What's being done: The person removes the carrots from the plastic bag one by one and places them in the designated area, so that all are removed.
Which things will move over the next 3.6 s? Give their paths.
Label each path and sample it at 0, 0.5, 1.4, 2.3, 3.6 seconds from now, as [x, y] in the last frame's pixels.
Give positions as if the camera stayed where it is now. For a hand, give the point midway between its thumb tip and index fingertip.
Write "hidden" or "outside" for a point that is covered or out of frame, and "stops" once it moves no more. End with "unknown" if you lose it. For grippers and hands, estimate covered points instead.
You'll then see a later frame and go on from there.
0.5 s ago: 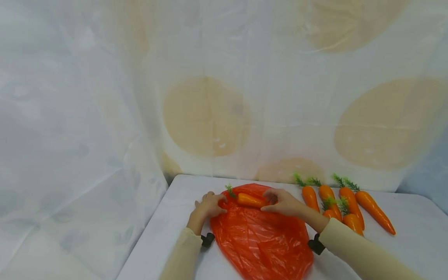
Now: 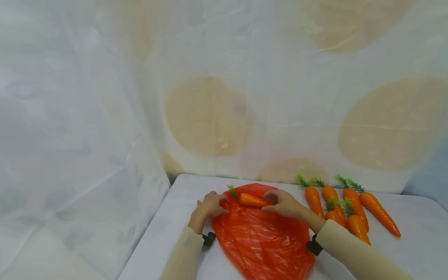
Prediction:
orange carrot with green leaves: [256, 201] [256, 204] [256, 206] [283, 196] hidden
right hand: [263, 203] [260, 208] [260, 210] [286, 202] unknown

